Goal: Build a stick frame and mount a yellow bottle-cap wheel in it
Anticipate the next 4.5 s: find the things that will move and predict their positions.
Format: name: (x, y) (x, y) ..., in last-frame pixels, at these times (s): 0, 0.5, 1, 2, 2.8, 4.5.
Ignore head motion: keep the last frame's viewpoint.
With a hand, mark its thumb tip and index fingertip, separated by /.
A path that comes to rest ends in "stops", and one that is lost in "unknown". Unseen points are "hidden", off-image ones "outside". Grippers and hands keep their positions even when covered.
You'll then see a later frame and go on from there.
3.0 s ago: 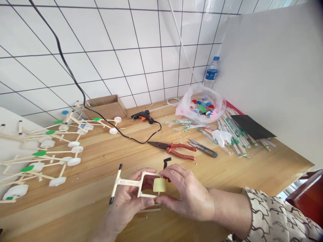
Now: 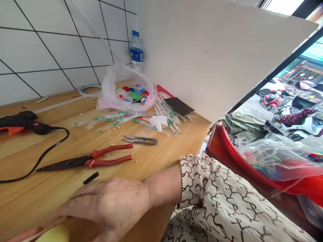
wooden stick frame with yellow bottle-cap wheel: (43, 233) outside hidden outside outside hidden
right hand: outside/(46, 225) outside/(35, 236) unknown

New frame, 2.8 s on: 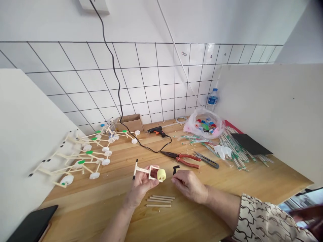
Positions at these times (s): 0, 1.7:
wooden stick frame with yellow bottle-cap wheel: (150, 172) (139, 171)
left hand: (159, 179)/(158, 168) (148, 180)/(152, 168)

